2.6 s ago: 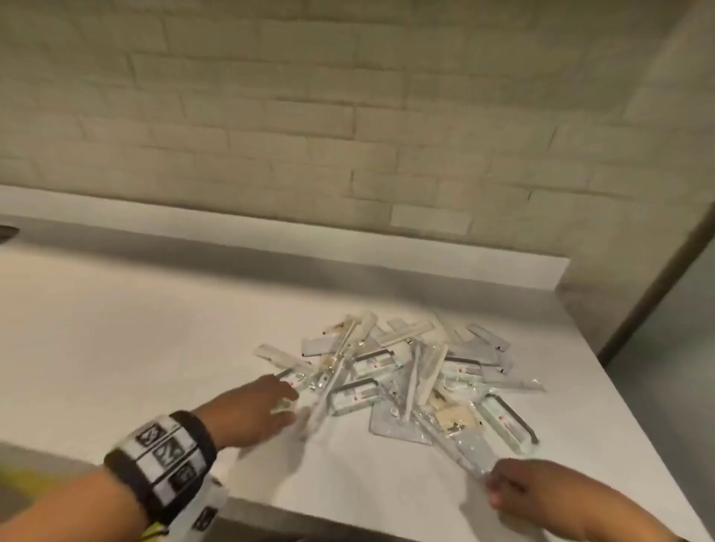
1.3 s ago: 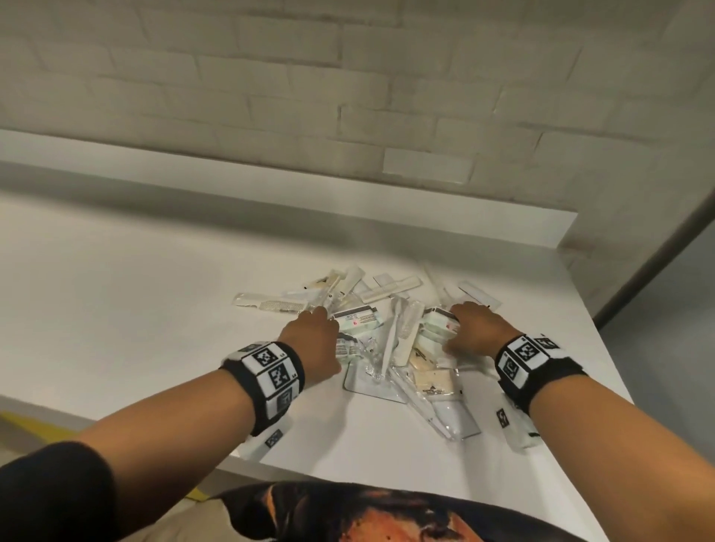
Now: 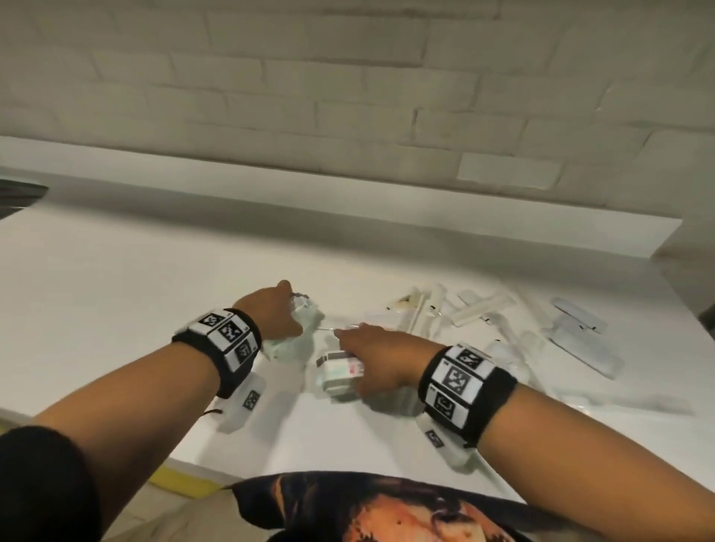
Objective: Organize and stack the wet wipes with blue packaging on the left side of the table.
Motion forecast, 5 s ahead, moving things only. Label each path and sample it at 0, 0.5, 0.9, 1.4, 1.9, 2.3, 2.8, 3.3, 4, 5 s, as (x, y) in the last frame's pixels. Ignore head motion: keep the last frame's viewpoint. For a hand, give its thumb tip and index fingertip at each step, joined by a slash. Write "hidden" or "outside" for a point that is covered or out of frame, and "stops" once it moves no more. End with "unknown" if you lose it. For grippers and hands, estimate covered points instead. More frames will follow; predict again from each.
teal wet wipes pack: (286, 339) (286, 331) (276, 302) (264, 302) (247, 319) (232, 327) stops
teal wet wipes pack: (302, 313) (344, 344) (329, 330) (327, 339) (327, 313) (324, 328) (320, 333) (306, 341) stops
teal wet wipes pack: (462, 348) (462, 348) (320, 375) (365, 369) (365, 369) (363, 368) (381, 358) (338, 323) (330, 327) (336, 330)
teal wet wipes pack: (340, 367) (390, 316) (373, 308) (373, 308) (373, 308) (373, 308) (373, 308) (358, 295) (340, 279) (330, 304)
teal wet wipes pack: (340, 384) (393, 332) (389, 325) stops
left hand: (301, 327)/(289, 300) (348, 327)/(339, 320) (316, 307)/(315, 292) (297, 315)/(305, 309) (304, 339)/(300, 313) (320, 330)/(329, 316) (317, 326)/(329, 321) (319, 323)/(319, 301) (317, 314)/(315, 301) (331, 308)/(343, 306)
right hand: (354, 389)/(342, 359) (400, 354)/(412, 301) (333, 385)/(321, 353) (330, 349)/(327, 325) (333, 327)/(337, 303) (366, 393)/(363, 354) (374, 374)/(385, 356) (343, 312)/(340, 297) (356, 283)/(364, 277) (398, 310)/(397, 315)

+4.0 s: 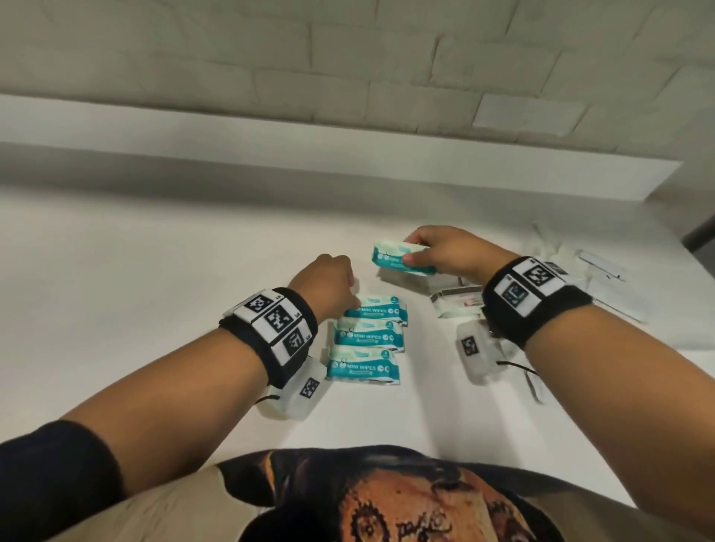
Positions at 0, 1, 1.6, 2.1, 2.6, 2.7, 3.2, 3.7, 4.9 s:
teal wet wipes pack: (364, 367) (364, 367) (364, 367) (372, 351) (372, 246) (371, 230) (367, 213) (360, 224) (363, 228)
teal wet wipes pack: (370, 336) (370, 336) (370, 336) (385, 334) (385, 247) (383, 231) (376, 207) (362, 203) (360, 197)
teal wet wipes pack: (375, 310) (381, 313) (381, 313) (390, 312) (385, 236) (385, 222) (370, 198) (364, 190) (361, 182)
teal wet wipes pack: (403, 258) (388, 288) (388, 288) (371, 282) (365, 215) (364, 202) (361, 181) (362, 171) (360, 168)
teal wet wipes pack: (458, 300) (444, 301) (381, 266) (371, 265) (362, 200) (361, 187) (360, 166) (362, 158) (360, 154)
left hand: (358, 297)/(350, 282) (373, 288)/(382, 284) (374, 293)/(384, 283) (369, 374)/(407, 299) (370, 274)/(384, 235) (369, 253)/(376, 227) (368, 236)/(371, 212) (336, 141)/(367, 169) (326, 172)/(363, 185)
right hand: (403, 258)/(405, 248) (445, 281)/(442, 287) (393, 265)/(378, 251) (393, 254)/(373, 254) (385, 210)/(372, 208) (385, 200)/(372, 195) (389, 177)/(375, 165) (392, 157)/(379, 172) (376, 203)/(363, 202)

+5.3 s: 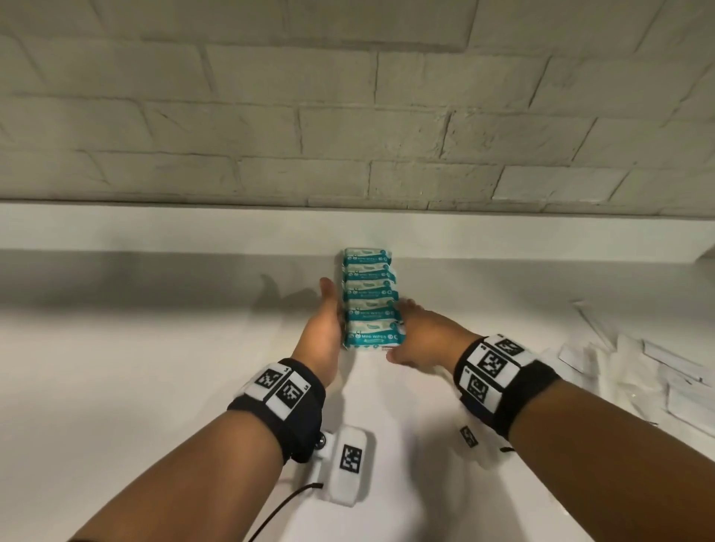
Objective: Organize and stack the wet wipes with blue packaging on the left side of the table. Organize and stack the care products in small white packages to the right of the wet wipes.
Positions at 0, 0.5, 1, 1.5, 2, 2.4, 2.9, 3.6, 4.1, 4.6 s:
bunch of small white sachets: hidden hidden hidden hidden hidden hidden hidden hidden (607, 452) (677, 346)
left hand: (329, 278)/(374, 291) (332, 240)/(367, 269) (377, 349)/(382, 291) (421, 369)/(412, 313) (605, 497)/(593, 426) (588, 505)/(584, 443) (574, 441)/(549, 420) (556, 447)/(519, 412) (603, 478)/(597, 470) outside
right hand: (390, 354)/(385, 315) (383, 300)/(378, 274) (384, 277)/(376, 260) (427, 344)/(401, 301) outside/(685, 452) (675, 506)/(620, 460) (693, 479)/(646, 462) (667, 470)/(613, 450) (670, 464)/(616, 463) (684, 363)/(681, 346)

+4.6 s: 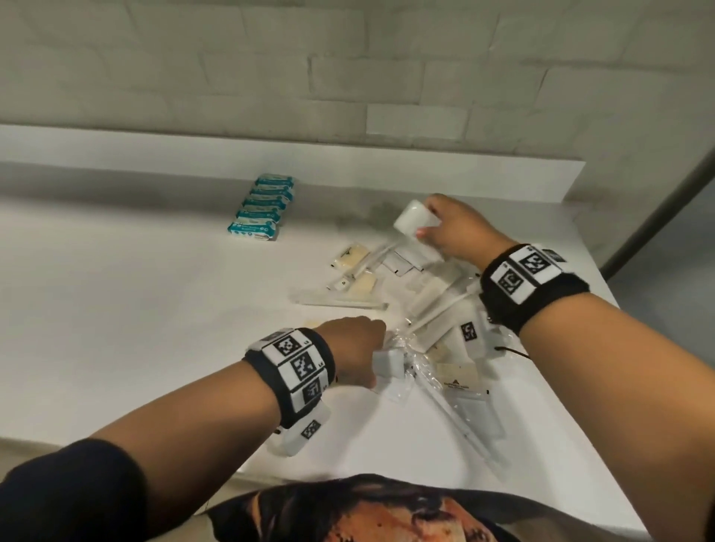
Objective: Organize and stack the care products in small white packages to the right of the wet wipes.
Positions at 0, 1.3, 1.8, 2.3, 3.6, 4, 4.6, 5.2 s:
bunch of small white sachets: (416, 219) (517, 287) (530, 258) (467, 357) (433, 361) (363, 257) (321, 209) (323, 216)
left hand: (374, 380)/(377, 349) (439, 299)/(438, 286) (407, 270)/(400, 273) (436, 299)/(429, 290) (390, 271)/(393, 281) (361, 237)/(390, 243) (333, 209)/(344, 202) (339, 218)/(354, 214)
right hand: (416, 230)/(423, 221) (517, 310)/(539, 293) (527, 269)/(534, 257) (471, 366)/(463, 357) (446, 386)/(448, 369) (358, 220)/(366, 232) (375, 246)/(341, 221) (377, 213)/(379, 194)

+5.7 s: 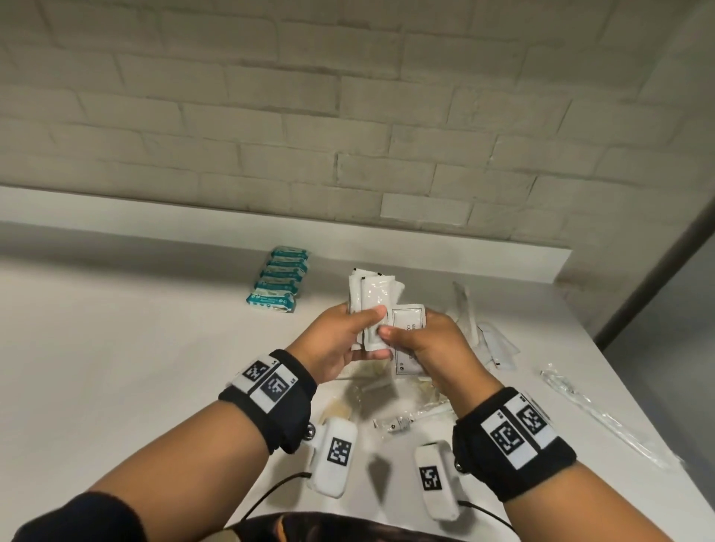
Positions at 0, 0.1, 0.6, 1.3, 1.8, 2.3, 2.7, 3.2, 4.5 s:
bunch of small white sachets: (378, 310) (376, 310) (365, 303) (370, 296) (362, 301) (364, 311) (422, 316) (416, 297) (424, 318)
left hand: (384, 308)/(392, 305) (387, 312)/(390, 305) (378, 301)/(387, 303) (386, 317)/(382, 297) (371, 307)/(381, 305) (354, 301)/(349, 287) (347, 288)/(339, 275) (375, 318)/(395, 314) (351, 300)/(352, 289)
right hand: (381, 333)/(384, 315) (381, 333)/(382, 318) (441, 296)/(431, 305) (413, 299)/(414, 295) (408, 308)/(411, 294) (410, 349)/(409, 340) (408, 299)/(406, 292) (401, 284)/(419, 268) (410, 298)/(409, 292)

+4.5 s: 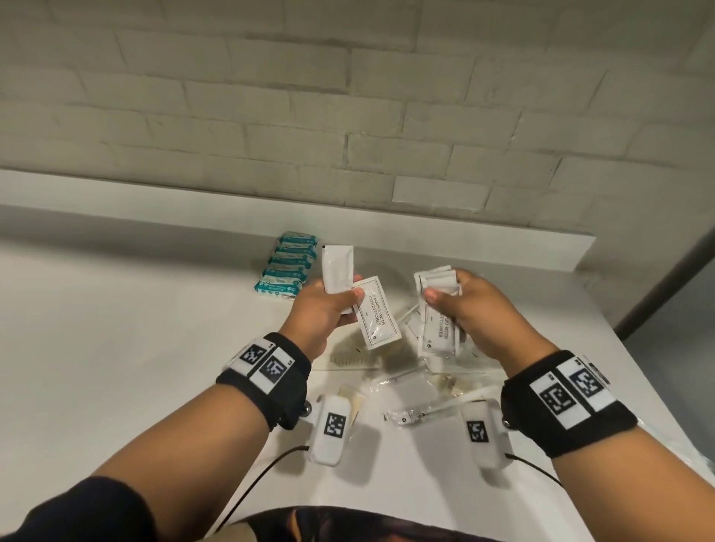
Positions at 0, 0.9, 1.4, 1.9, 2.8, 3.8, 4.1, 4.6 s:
bunch of small white sachets: (439, 311) (437, 307) (393, 296) (371, 297) (365, 307) (341, 281) (359, 278) (365, 278)
left hand: (362, 290)/(363, 278) (368, 316)/(363, 293) (394, 291)/(397, 267) (381, 288)/(393, 278) (373, 262)/(399, 275) (338, 264)/(361, 258) (348, 254)/(351, 260) (346, 266)/(342, 258)
right hand: (425, 289)/(423, 283) (425, 290)/(423, 275) (387, 269)/(389, 260) (380, 288)/(364, 267) (360, 348)/(353, 230) (346, 283)/(344, 286) (367, 279)/(363, 282) (370, 271)/(380, 264)

